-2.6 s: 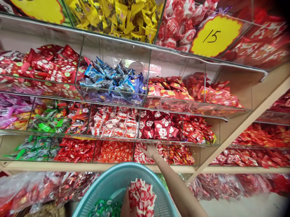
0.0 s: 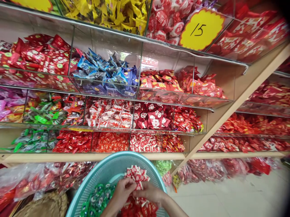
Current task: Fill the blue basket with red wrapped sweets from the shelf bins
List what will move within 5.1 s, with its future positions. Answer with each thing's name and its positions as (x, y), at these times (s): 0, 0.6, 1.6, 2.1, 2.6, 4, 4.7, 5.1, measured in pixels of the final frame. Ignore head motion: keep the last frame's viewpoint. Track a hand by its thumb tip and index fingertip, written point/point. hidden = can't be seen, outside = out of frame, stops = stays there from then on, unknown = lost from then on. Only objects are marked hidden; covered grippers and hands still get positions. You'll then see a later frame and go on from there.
handful of red-and-white wrapped sweets: (138, 190) (148, 194) (140, 196) (147, 194) (146, 184) (152, 186) (145, 187) (145, 182)
left hand: (137, 184)/(137, 188) (139, 165)/(139, 165) (133, 180)/(132, 186) (133, 172)/(131, 178) (131, 173)/(127, 181) (143, 181)/(146, 180) (141, 179)/(141, 178) (143, 172)/(146, 169)
right hand: (134, 193)/(132, 195) (146, 186)/(142, 188) (139, 193)/(138, 190) (147, 184)/(146, 184) (145, 176)/(146, 173) (155, 180)/(155, 174) (153, 180)/(151, 175) (164, 178)/(163, 175)

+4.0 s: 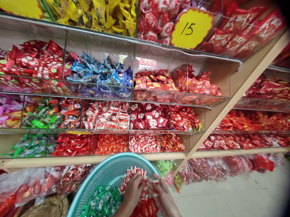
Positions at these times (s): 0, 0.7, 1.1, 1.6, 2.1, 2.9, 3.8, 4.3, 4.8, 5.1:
handful of red-and-white wrapped sweets: (151, 187) (145, 188) (144, 183) hidden hidden hidden hidden hidden hidden hidden
handful of red-and-white wrapped sweets: hidden hidden hidden hidden hidden hidden (149, 140) (149, 155) (135, 170) (135, 172)
left hand: (143, 183)/(146, 182) (140, 180)/(140, 179) (142, 173)/(145, 170) (127, 173)/(125, 168) (133, 180)/(124, 175) (137, 181)/(130, 174) (137, 183)/(131, 177) (136, 182)/(129, 176) (137, 182)/(132, 178) (136, 182)/(131, 177)
right hand: (154, 181)/(154, 175) (152, 181)/(150, 176) (163, 179)/(162, 175) (161, 162)/(163, 156) (145, 149)/(147, 141) (143, 152)/(143, 140) (145, 137)/(146, 136) (148, 154)/(146, 154) (140, 169)/(135, 166) (141, 170)/(137, 168)

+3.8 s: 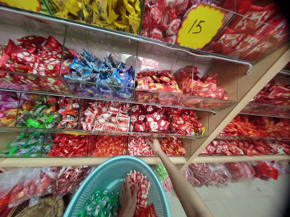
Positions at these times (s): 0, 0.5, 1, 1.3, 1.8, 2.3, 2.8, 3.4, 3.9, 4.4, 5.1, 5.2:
handful of red-and-white wrapped sweets: (149, 142) (148, 159) (134, 173) (134, 176) (140, 184) hidden hidden hidden hidden hidden hidden hidden
right hand: (145, 139)/(146, 138) (147, 157)/(145, 157) (139, 173)/(134, 169) (140, 174)/(135, 172) (148, 181)/(147, 186) (153, 197)/(152, 197) (156, 193)/(150, 185) (151, 175)/(149, 172) (142, 154)/(149, 145) unknown

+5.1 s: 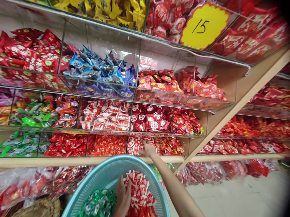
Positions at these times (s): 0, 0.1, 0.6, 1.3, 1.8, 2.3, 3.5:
handful of red-and-white wrapped sweets: hidden (145, 143) (149, 141) (149, 193) (147, 192) (146, 182) (147, 186)
right hand: (140, 151)/(142, 142) (140, 149)/(141, 142) (147, 141)/(147, 143) (151, 192)/(151, 192) (152, 188)/(151, 191) (148, 179)/(148, 180) (152, 182)/(149, 183)

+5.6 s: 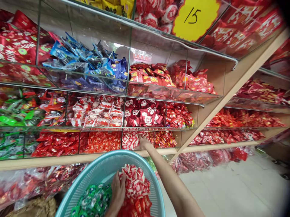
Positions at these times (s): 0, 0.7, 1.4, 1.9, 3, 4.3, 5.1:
handful of red-and-white wrapped sweets: hidden hidden (146, 136) (144, 146) (158, 210) outside (151, 204)
left hand: (122, 175)/(119, 172) (124, 175)/(120, 172) (122, 172)/(118, 169) (121, 162)/(121, 160) (137, 185)/(131, 191) (136, 179)/(132, 185) (135, 176)/(130, 179)
right hand: (134, 151)/(138, 136) (143, 148)/(140, 140) (142, 134)/(144, 132) (142, 140)/(142, 143) (157, 197)/(151, 195) (152, 202)/(149, 208) (147, 190)/(145, 200)

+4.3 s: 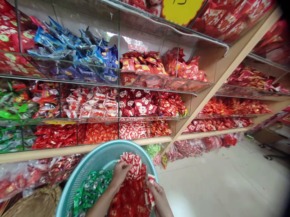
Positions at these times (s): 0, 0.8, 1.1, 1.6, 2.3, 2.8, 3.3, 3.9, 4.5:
handful of red-and-white wrapped sweets: (150, 192) (146, 182) (146, 171) (141, 163) (145, 160) (137, 150) (136, 153) (140, 155) (136, 159)
left hand: (133, 163)/(129, 169) (131, 161)/(128, 164) (127, 163)/(125, 164) (122, 162)/(119, 158) (123, 163)/(120, 160) (123, 164)/(120, 161) (121, 163)/(118, 160) (121, 159)/(120, 158) (121, 160)/(119, 158)
right hand: (147, 180)/(144, 185) (142, 171)/(141, 180) (143, 165)/(145, 171) (143, 160)/(142, 162) (144, 155)/(143, 153) (140, 152)/(138, 150) (137, 152)/(138, 151) (141, 157)/(139, 151) (140, 155)/(138, 147)

